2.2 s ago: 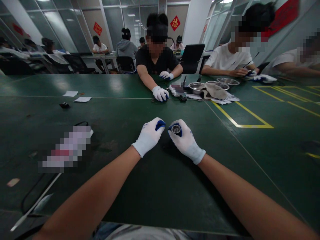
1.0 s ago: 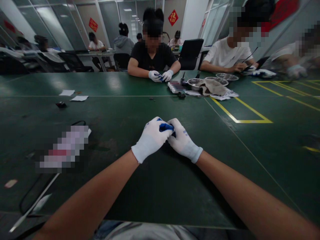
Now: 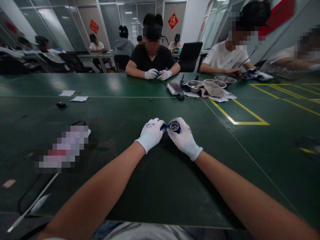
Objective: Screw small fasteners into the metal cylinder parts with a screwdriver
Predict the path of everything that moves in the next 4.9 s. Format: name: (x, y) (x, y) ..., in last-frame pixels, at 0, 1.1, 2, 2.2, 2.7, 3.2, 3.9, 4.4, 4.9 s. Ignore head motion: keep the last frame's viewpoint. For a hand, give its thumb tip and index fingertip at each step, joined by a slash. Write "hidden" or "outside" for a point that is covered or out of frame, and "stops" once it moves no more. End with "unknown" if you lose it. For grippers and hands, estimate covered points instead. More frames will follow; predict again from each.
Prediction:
black metal cylinder part with silver rim: (174, 127) (170, 128) (153, 116) (147, 116) stops
bunch of small metal fasteners: (150, 100) (150, 100) (150, 100) (150, 100) (155, 110) (163, 126) hidden hidden hidden
left hand: (164, 129)/(165, 127) (169, 129)/(168, 128) (156, 118)/(152, 113) (150, 115)/(147, 113) (151, 115)/(149, 114) stops
right hand: (168, 128)/(170, 126) (165, 134)/(165, 127) (164, 121)/(169, 102) (154, 104)/(156, 96) (155, 120)/(151, 114) (167, 131)/(166, 126) (213, 116)/(214, 116) unknown

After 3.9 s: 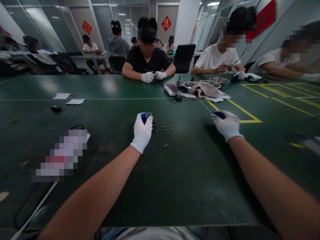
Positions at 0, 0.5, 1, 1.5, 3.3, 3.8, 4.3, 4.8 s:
black metal cylinder part with silver rim: (148, 117) (149, 117) (148, 117) (148, 117) (147, 116) (150, 117) (161, 120) (181, 114)
left hand: (151, 115)/(148, 116) (151, 115)/(149, 116) (151, 114)/(148, 115) (151, 114)/(148, 115) (150, 114)/(148, 115) (154, 115)/(151, 114) (164, 122)/(160, 114) (153, 116)/(155, 113)

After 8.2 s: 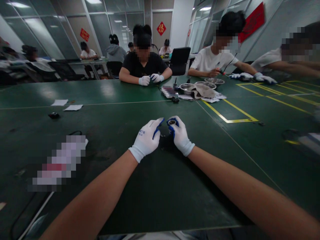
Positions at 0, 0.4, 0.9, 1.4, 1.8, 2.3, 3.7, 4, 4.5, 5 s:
left hand: (158, 131)/(164, 119) (161, 133)/(168, 126) (162, 135)/(169, 127) (163, 135)/(171, 127) (163, 136)/(171, 125) (164, 136)/(169, 121) (166, 138)/(173, 125) stops

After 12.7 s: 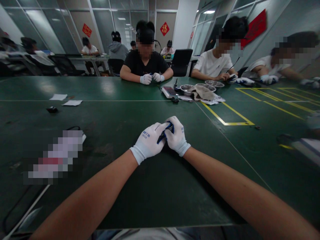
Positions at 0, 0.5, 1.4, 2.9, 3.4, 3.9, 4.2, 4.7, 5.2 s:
right hand: (166, 130)/(166, 127) (165, 129)/(164, 124) (166, 130)/(166, 127) (164, 130)/(164, 127) (164, 130)/(163, 125) (164, 129)/(165, 127) (165, 130)/(165, 126) (166, 130)/(165, 125) (163, 131)/(162, 120)

